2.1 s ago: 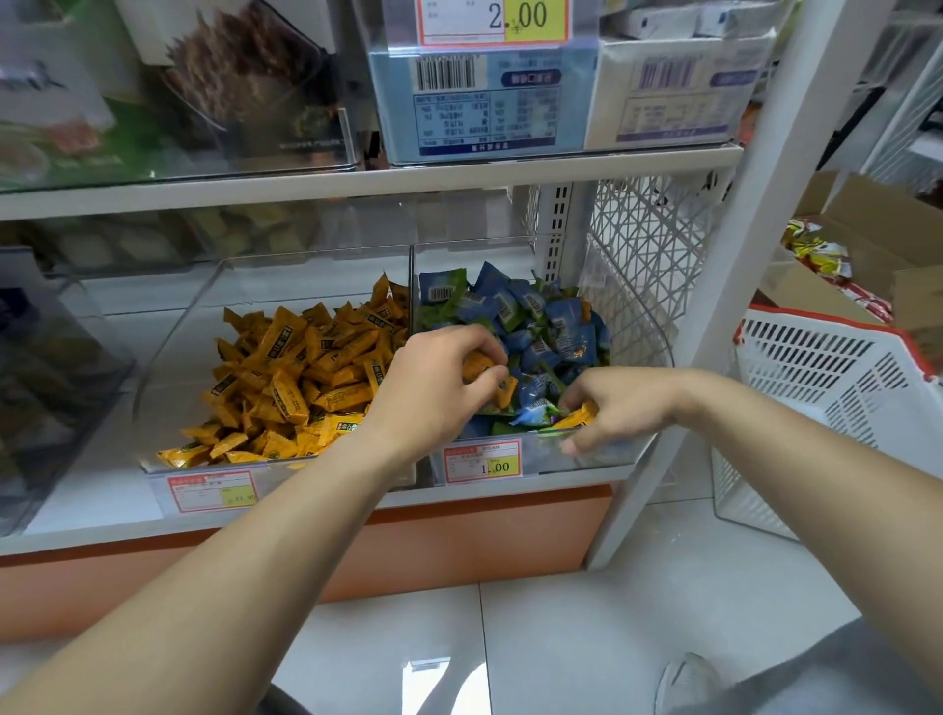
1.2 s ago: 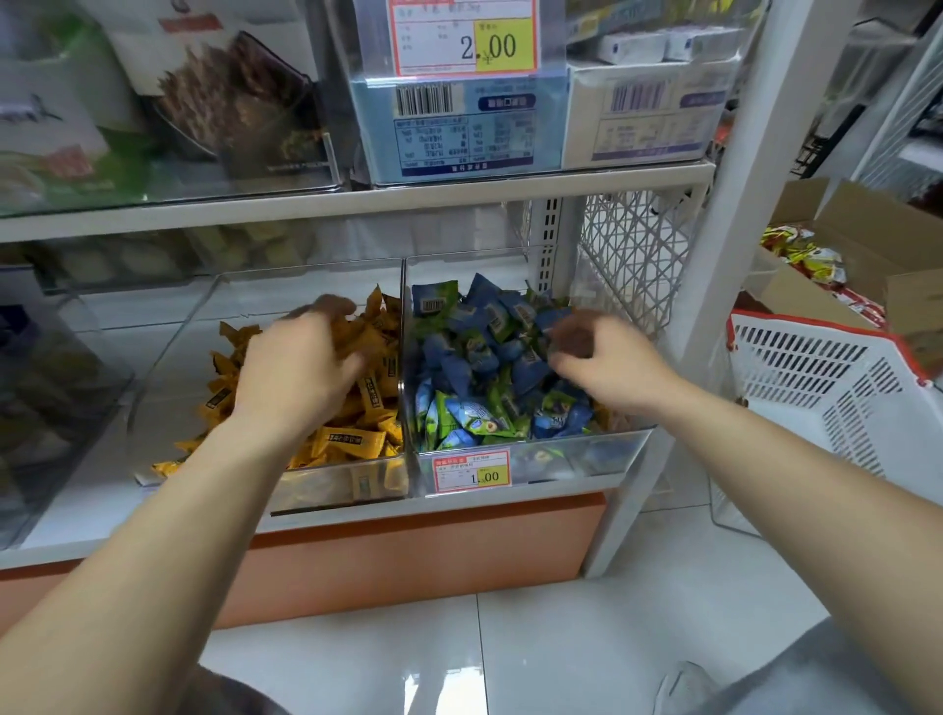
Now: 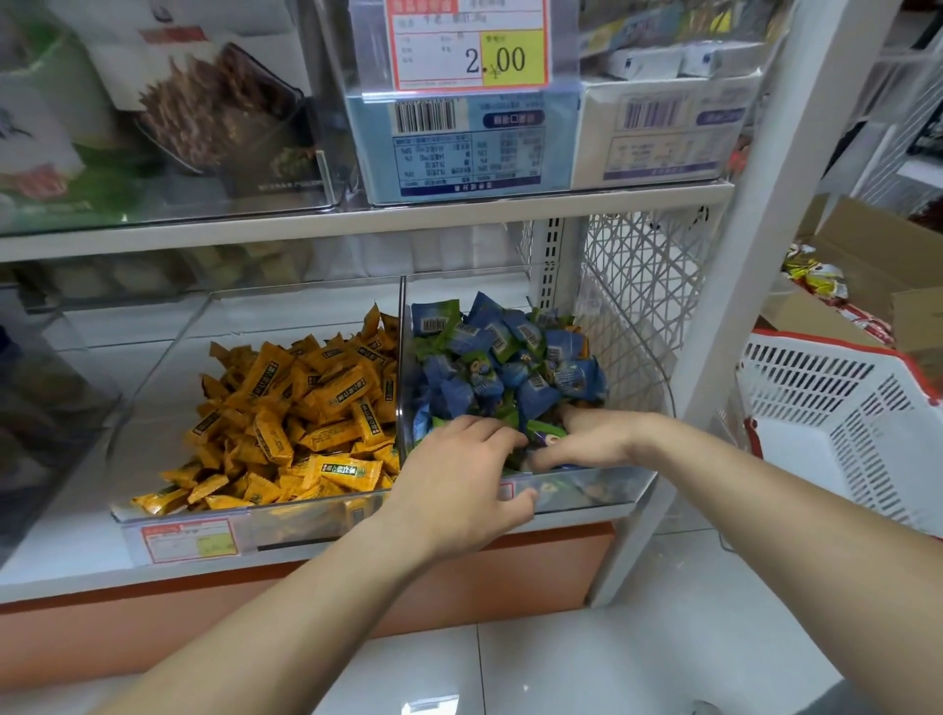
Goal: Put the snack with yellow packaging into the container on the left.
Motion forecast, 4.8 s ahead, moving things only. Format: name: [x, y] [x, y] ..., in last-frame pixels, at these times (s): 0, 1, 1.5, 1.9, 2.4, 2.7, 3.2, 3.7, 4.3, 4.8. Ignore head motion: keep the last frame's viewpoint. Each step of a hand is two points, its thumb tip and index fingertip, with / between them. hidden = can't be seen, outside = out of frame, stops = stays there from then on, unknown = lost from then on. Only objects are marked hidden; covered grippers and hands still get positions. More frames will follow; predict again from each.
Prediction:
yellow snack packet: hidden [586, 434] [515, 393] [534, 384] [485, 357] [459, 346] [368, 333] hidden hidden hidden
left hand: [538, 480]/[528, 423] [562, 459]/[521, 405] [532, 391]/[498, 356] [515, 359]/[507, 349] [474, 334]/[473, 327] [477, 345]/[459, 326] [405, 344]/[375, 314] [482, 403]/[465, 373] [469, 390]/[467, 370] [521, 397]/[492, 316]
right hand: [524, 469]/[530, 432] [534, 380]/[537, 375] [513, 344]/[495, 353] [512, 337]/[502, 347] [533, 320]/[524, 297] [471, 356]/[480, 328] [533, 354]/[551, 317] [499, 343]/[537, 339] [498, 347]/[520, 348] [517, 297]/[480, 319]

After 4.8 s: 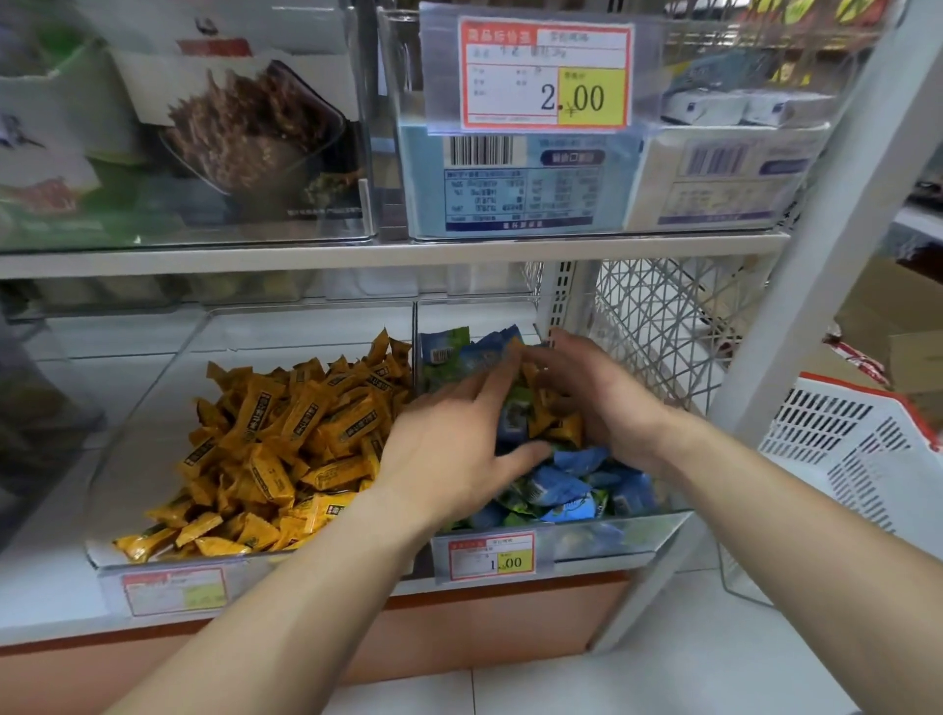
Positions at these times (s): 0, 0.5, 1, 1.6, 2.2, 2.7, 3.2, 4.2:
bunch of yellow snack packets: [548, 413] [548, 413] [538, 424] [560, 420] [555, 416] [546, 407] [460, 364] hidden
left hand: [547, 441]/[517, 352] [492, 378]/[456, 394] [555, 446]/[543, 369] [557, 448]/[549, 426] [532, 408]/[513, 421] [528, 386]/[517, 389] [423, 331]/[425, 339] [550, 430]/[529, 382]
right hand: [548, 335]/[501, 354] [542, 355]/[505, 396] [554, 439]/[546, 440] [575, 467]/[553, 429] [550, 423]/[535, 395] [541, 447]/[535, 439] [498, 348]/[508, 345] [542, 388]/[525, 362]

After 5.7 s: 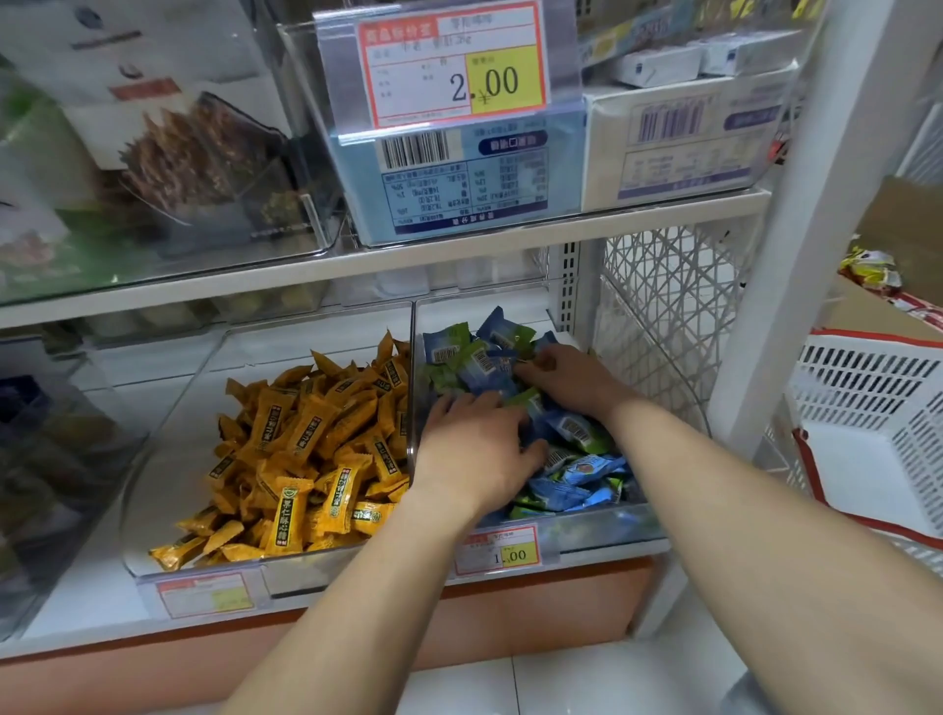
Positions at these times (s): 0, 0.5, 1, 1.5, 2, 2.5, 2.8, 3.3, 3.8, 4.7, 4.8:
bunch of yellow snack packets: hidden [545, 333] [549, 374] [466, 373] [481, 380] [369, 357] [318, 382] hidden hidden hidden hidden
yellow snack packet: hidden hidden [448, 358] [430, 387] [431, 373] [326, 370] hidden hidden hidden hidden hidden
bunch of yellow snack packets: hidden hidden hidden hidden hidden hidden hidden hidden hidden [513, 327] [492, 352]
left hand: [546, 438]/[523, 428] [532, 395]/[509, 366] [468, 339]/[444, 331] [474, 380]/[453, 336] [471, 364]/[440, 342] [360, 348]/[343, 352] [318, 369]/[304, 349] [483, 428]/[471, 395] [481, 427]/[480, 402] [477, 387]/[458, 353] [480, 375]/[438, 321]
right hand: [513, 367]/[531, 379] [544, 321]/[545, 329] [541, 359]/[519, 344] [464, 361]/[464, 344] [518, 382]/[487, 341] [384, 351]/[390, 326] [323, 369]/[326, 354] [531, 374]/[534, 375] [508, 387]/[498, 374] [506, 354]/[507, 321] [485, 382]/[479, 340]

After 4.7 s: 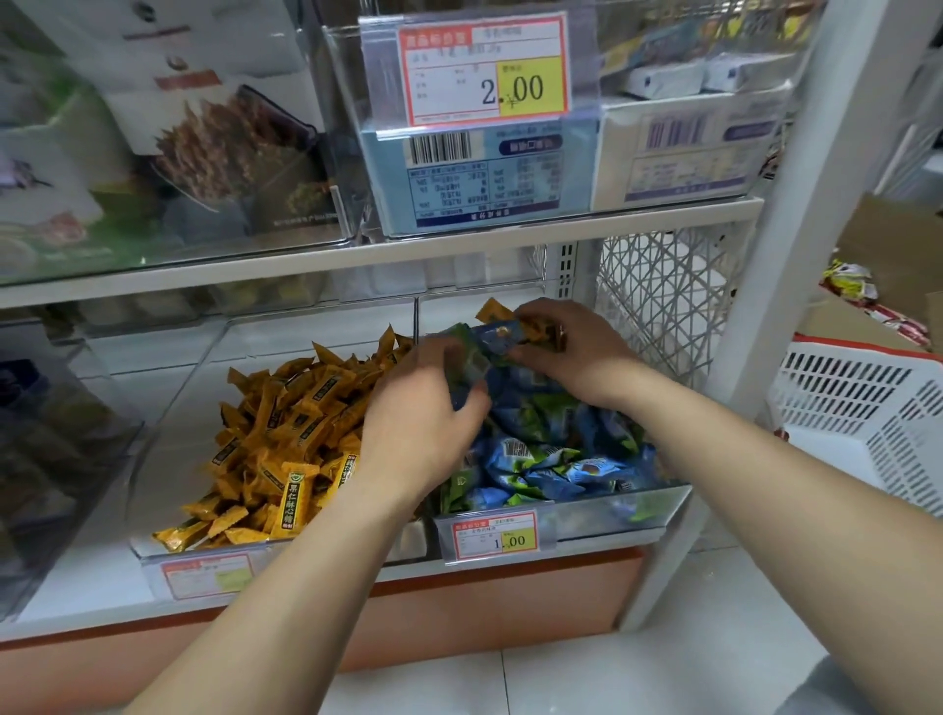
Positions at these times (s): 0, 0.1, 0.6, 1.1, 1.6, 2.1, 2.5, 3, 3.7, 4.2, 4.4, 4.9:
bunch of yellow snack packets: [516, 323] [495, 346] [489, 388] [480, 364] [424, 311] [320, 341] hidden hidden hidden hidden hidden hidden
yellow snack packet: hidden hidden hidden hidden hidden hidden hidden hidden [484, 347] [391, 372] hidden hidden
left hand: [481, 379]/[463, 346] [485, 366]/[445, 314] [486, 400]/[478, 371] [474, 365]/[467, 363] [406, 294]/[417, 298] [368, 348]/[321, 320] [432, 375]/[404, 325] [440, 405]/[431, 361] [486, 369]/[469, 311] [417, 376]/[402, 340] [444, 406]/[424, 378] [442, 405]/[424, 369]
right hand: [509, 348]/[510, 317] [488, 375]/[483, 334] [512, 390]/[486, 371] [488, 385]/[497, 388] [422, 337]/[443, 318] [412, 360]/[409, 332] [508, 334]/[500, 313] [478, 353]/[484, 348] [512, 330]/[512, 334] [552, 372]/[551, 369] [563, 377]/[569, 374] [573, 381]/[579, 385]

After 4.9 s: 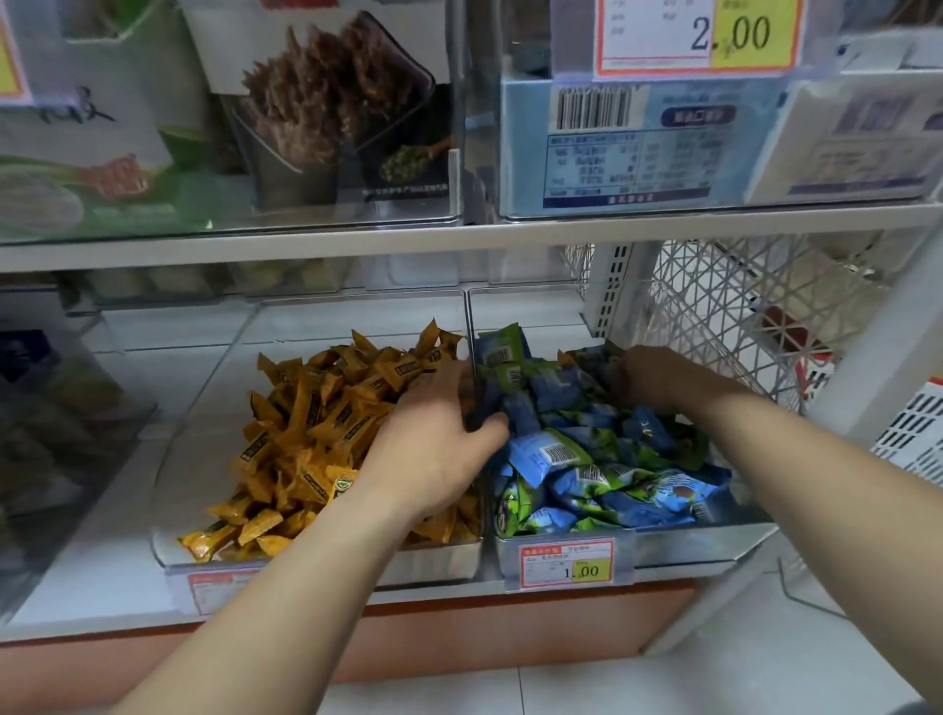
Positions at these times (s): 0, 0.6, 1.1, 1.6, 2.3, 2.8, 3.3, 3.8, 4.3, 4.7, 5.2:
bunch of yellow snack packets: hidden [586, 309] [575, 362] [602, 331] [574, 380] [403, 364] hidden hidden hidden hidden hidden
left hand: [505, 413]/[484, 370] [507, 410]/[488, 367] [509, 412]/[487, 369] [549, 369]/[508, 307] [559, 367]/[579, 354] [419, 365]/[387, 331] [625, 467]/[605, 404] [598, 450]/[569, 426] [653, 398]/[623, 402] [675, 465]/[659, 432] [635, 370]/[640, 366]
right hand: [626, 392]/[636, 397] [579, 321]/[571, 314] [567, 361]/[583, 379] [574, 327]/[570, 308] [565, 365]/[593, 353] [674, 339]/[666, 333] [573, 451]/[582, 431] [604, 344]/[617, 302] [667, 480]/[668, 448] [723, 518]/[706, 514] [721, 556]/[710, 493]

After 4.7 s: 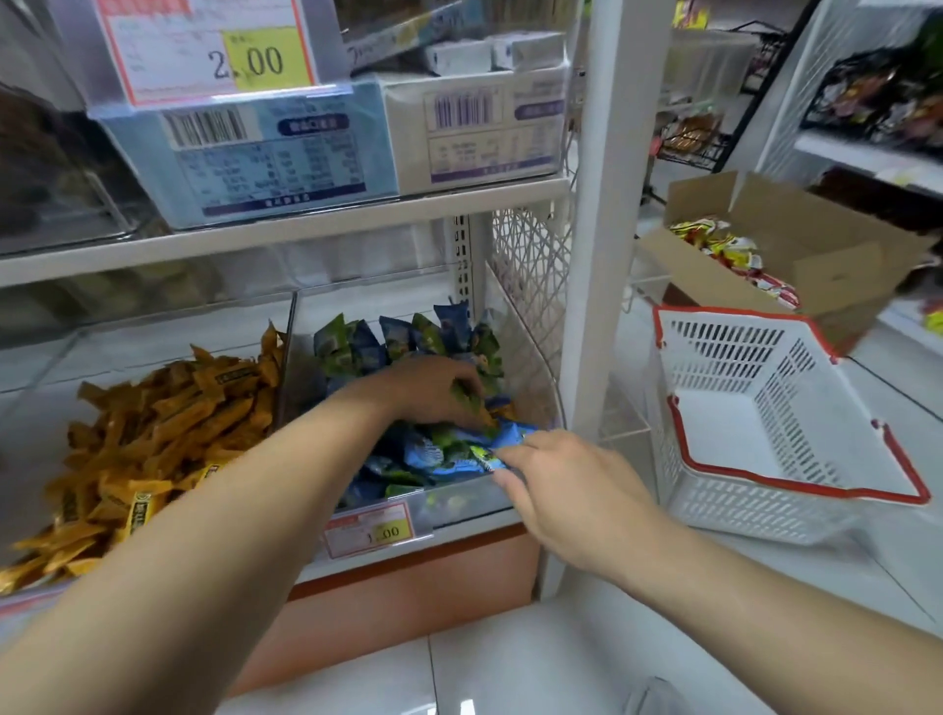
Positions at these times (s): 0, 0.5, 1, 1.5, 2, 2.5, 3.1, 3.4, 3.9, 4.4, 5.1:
yellow snack packet: hidden hidden [438, 417] [448, 379] [588, 453] [607, 433] [606, 424] [607, 428] [586, 431] [399, 390] [187, 365]
yellow snack packet: hidden hidden hidden hidden hidden hidden hidden [522, 428] [495, 376] [375, 353] [181, 361]
left hand: [490, 425]/[485, 399] [450, 346]/[457, 342] [434, 424]/[444, 402] [436, 382]/[446, 360] [532, 434]/[519, 405] [401, 349]/[382, 349] [539, 411]/[519, 409] [539, 452]/[523, 402] [516, 354]/[494, 344] [367, 317]/[361, 327] [150, 329]/[149, 322]
right hand: [494, 464]/[498, 464] [494, 497]/[495, 445] [449, 525]/[451, 462] [466, 403]/[479, 339] [582, 428]/[571, 443] [590, 423]/[599, 401] [588, 429]/[599, 404] [586, 430]/[601, 407] [573, 418]/[565, 399] [407, 355]/[396, 353] [156, 369]/[147, 348]

